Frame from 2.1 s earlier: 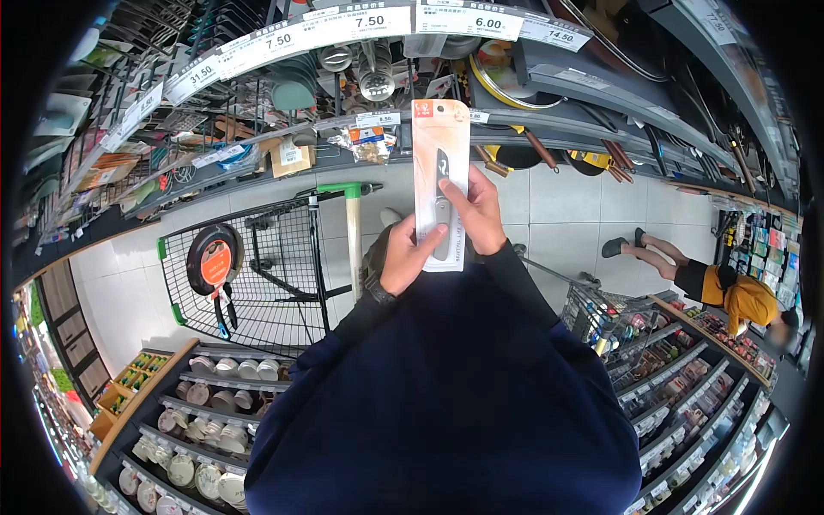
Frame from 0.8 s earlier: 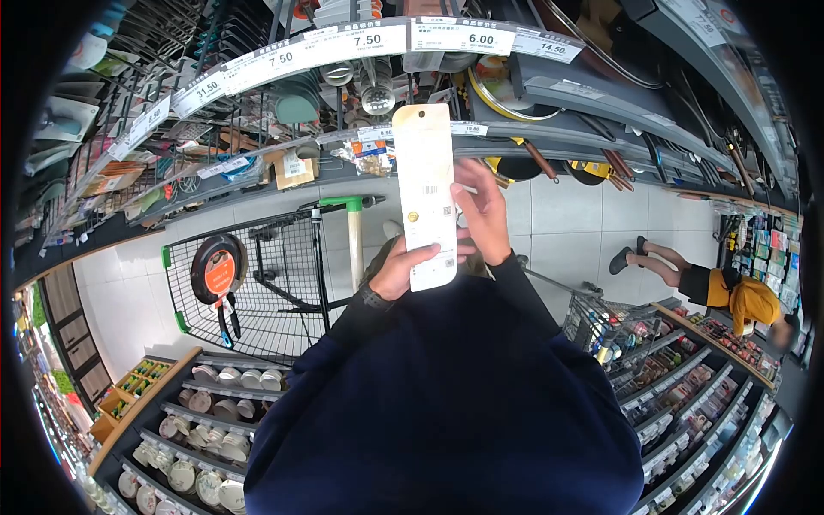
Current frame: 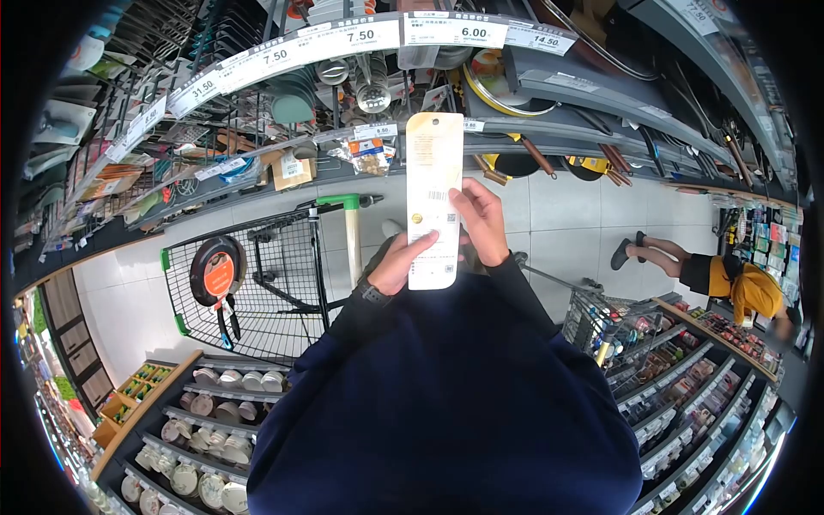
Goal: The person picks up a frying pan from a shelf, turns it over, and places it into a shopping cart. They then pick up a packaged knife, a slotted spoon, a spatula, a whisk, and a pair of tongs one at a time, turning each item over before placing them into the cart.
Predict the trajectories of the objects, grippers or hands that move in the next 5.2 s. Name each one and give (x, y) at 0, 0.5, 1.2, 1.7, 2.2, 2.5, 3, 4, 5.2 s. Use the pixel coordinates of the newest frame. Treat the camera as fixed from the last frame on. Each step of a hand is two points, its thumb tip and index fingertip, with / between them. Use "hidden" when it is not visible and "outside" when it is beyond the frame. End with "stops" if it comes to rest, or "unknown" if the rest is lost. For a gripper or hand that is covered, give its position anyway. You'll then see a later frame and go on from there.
packaged knife: (434, 201) (443, 197) (449, 183) (449, 191) (426, 191) (353, 198) (244, 318) (284, 266) (229, 270)
shopping cart with green trim: (260, 286) (260, 286) (260, 286) (260, 286) (260, 286) (260, 286) (260, 286) (260, 286) (204, 303)
left hand: (436, 231)/(453, 226) (410, 218)/(454, 227) (448, 232)/(418, 198) (447, 239)/(417, 213) (435, 264)/(403, 234) (389, 261)/(330, 224) (250, 344)/(252, 340) (280, 285)/(270, 291) (275, 272)/(266, 266)
right hand: (453, 192)/(446, 190) (462, 184)/(447, 172) (454, 186)/(450, 180) (455, 193)/(451, 188) (431, 192)/(428, 187) (351, 211)/(358, 208) (250, 333)/(254, 327) (315, 259)/(322, 253) (307, 255)/(315, 250)

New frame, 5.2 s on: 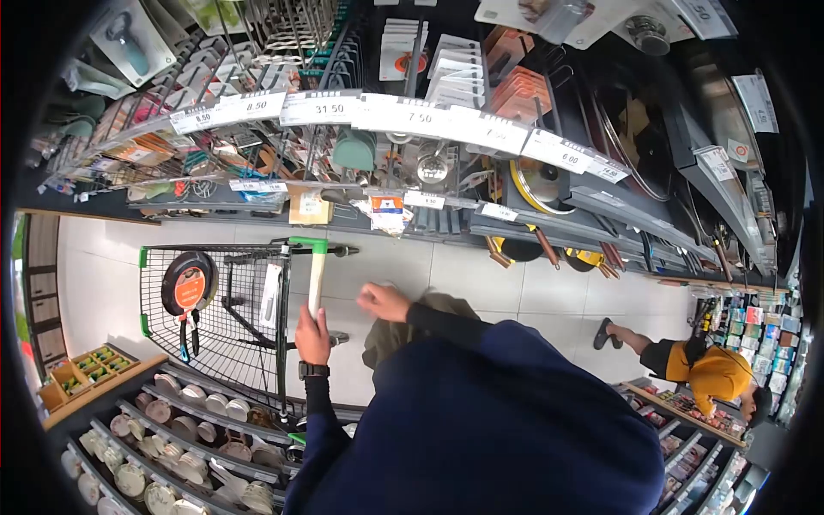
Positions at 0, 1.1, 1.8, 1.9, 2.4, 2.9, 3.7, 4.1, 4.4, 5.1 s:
shopping cart with green trim: (232, 319) (205, 316) (192, 300) (189, 298) (197, 299) stops
steel slotted spoon with card label: hidden hidden hidden hidden hidden (448, 210) (421, 238) (420, 248) stops
left hand: (322, 310)/(311, 301) (265, 288)/(254, 300) (246, 291)/(231, 288) (242, 295)/(226, 290) (383, 278)/(374, 257) (425, 274)/(412, 243) (398, 277)/(429, 291) (394, 287)/(427, 304) stops
right hand: (358, 301)/(364, 298) (468, 288)/(463, 288) (444, 184)/(451, 185) (446, 160)/(460, 160) (455, 159)/(467, 152) (441, 213)/(447, 204) (418, 228)/(416, 222) (417, 240)/(414, 238) (419, 240)/(416, 242) (429, 231)/(409, 232)

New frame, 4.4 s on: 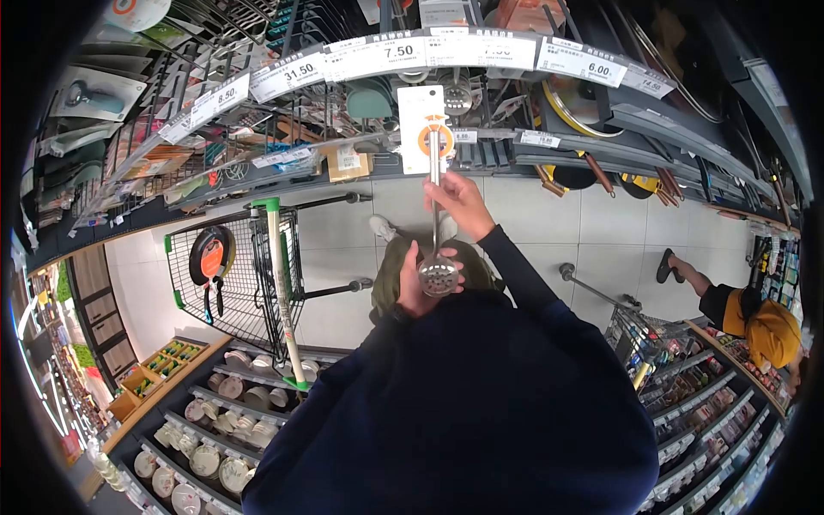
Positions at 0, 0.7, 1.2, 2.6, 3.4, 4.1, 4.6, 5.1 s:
steel slotted spoon with card label: (435, 196) (432, 198) (434, 192) (436, 180) (436, 180) (445, 190) (448, 205) (449, 212)
left hand: (412, 242)/(453, 253) (413, 245)/(457, 252) (412, 238)/(461, 246) (423, 236)/(464, 239) (438, 267)/(445, 256) (440, 277)/(442, 258) (444, 284)/(448, 266) (421, 266)/(440, 254)
right hand: (428, 187)/(427, 188) (439, 174)/(419, 178) (436, 173)/(421, 168) (436, 169)/(419, 153) (440, 184)/(412, 161) (446, 184)/(430, 171) (449, 173)/(430, 172) (453, 172)/(440, 172)

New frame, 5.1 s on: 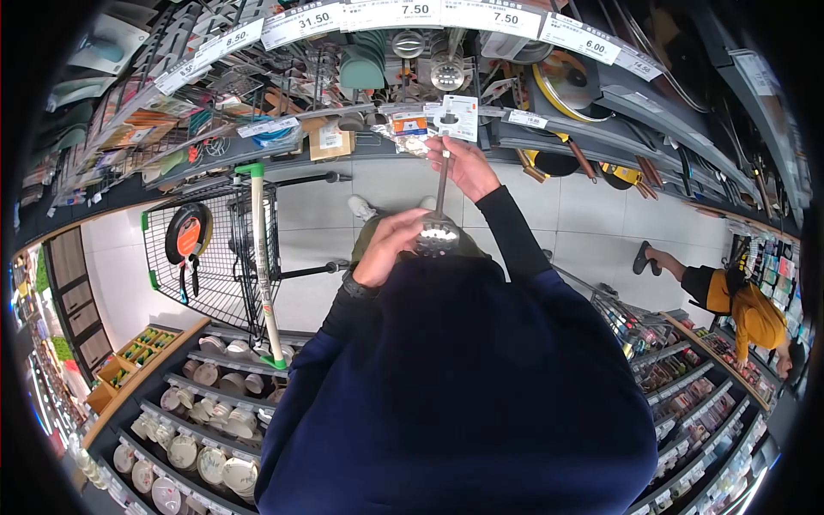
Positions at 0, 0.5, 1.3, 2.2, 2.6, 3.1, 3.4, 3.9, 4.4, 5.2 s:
steel slotted spoon with card label: (443, 174) (436, 161) (429, 165) (398, 177) (389, 177) (283, 219) (218, 254) (240, 252) (262, 236) (245, 224)
left hand: (416, 223)/(434, 213) (420, 234)/(428, 225) (413, 237)/(419, 223) (344, 234)/(374, 219) (338, 235)/(361, 224) (265, 273)/(274, 259) (206, 288)/(209, 286) (239, 268)/(238, 266) (258, 244)/(258, 243) (211, 220)/(212, 215)
right hand: (447, 137)/(433, 138) (436, 129)/(425, 135) (428, 130)/(417, 136) (391, 169)/(390, 169) (387, 170)/(381, 169) (265, 221)/(271, 224) (199, 268)/(201, 263) (203, 291)/(203, 288) (214, 298)/(207, 292) (234, 254)/(237, 253)

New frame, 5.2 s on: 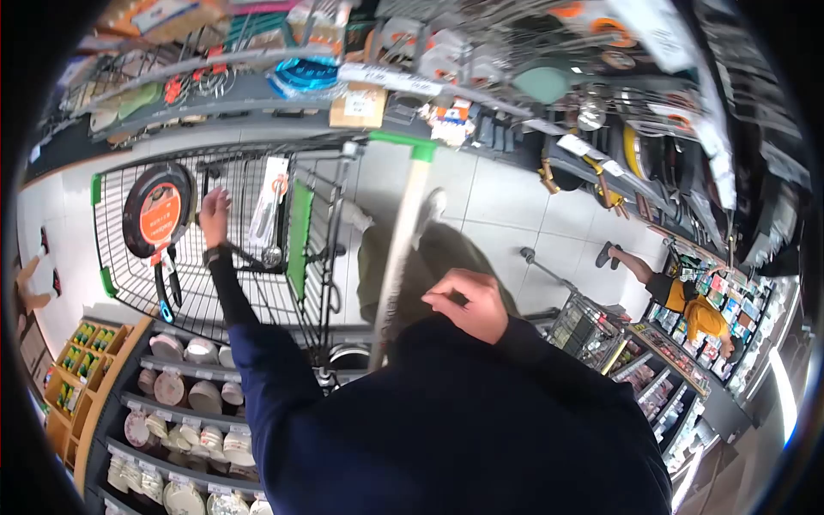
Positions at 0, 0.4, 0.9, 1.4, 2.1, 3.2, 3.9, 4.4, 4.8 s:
green silicone spatula: hidden hidden hidden hidden (653, 153) (650, 222) (653, 181) (656, 145) (635, 133)
left hand: (221, 195)/(220, 187) (384, 209)/(382, 197) (594, 236)/(596, 225) (598, 207)/(594, 194) (576, 203)/(563, 171) (625, 255)/(617, 246) (633, 218)/(625, 203) (631, 182)/(621, 167) (630, 160)/(619, 153)
right hand: (430, 295)/(438, 294) (575, 230)/(576, 235) (639, 105)/(644, 93) (673, 100)/(688, 100) (669, 131)/(657, 121) (674, 205)/(664, 185) (672, 166)/(663, 147) (671, 143)/(662, 126) (642, 132)/(634, 119)

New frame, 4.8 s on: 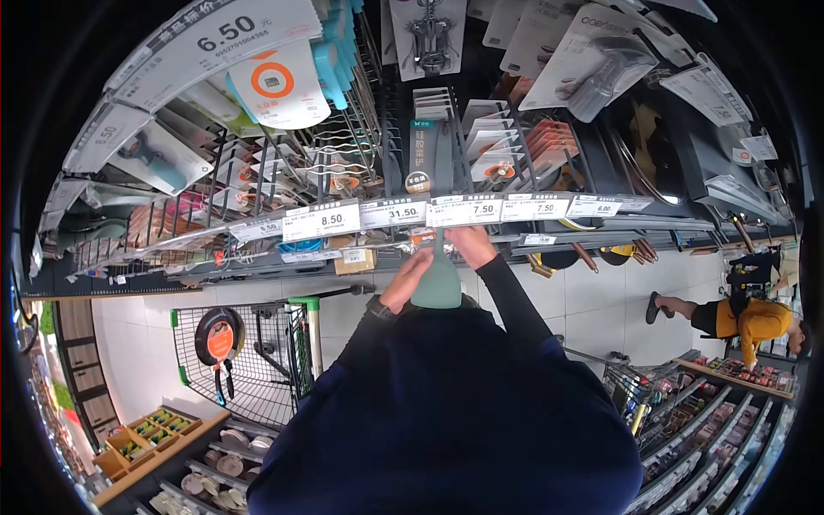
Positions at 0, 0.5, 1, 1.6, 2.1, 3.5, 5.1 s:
green silicone spatula: (439, 227) (432, 236) (419, 258) (434, 309) (451, 341) (471, 335) (463, 328)
left hand: (429, 257)/(437, 251) (421, 254)/(437, 258) (421, 303)/(427, 283) (439, 352)/(449, 321) (458, 388)/(460, 357) (449, 376)/(465, 389) (450, 376)/(465, 371)
right hand: (445, 220)/(438, 213) (431, 223)/(426, 214) (413, 254)/(434, 226) (452, 309)/(439, 304) (455, 338)/(438, 336) (470, 334)/(455, 332) (457, 337)/(443, 330)

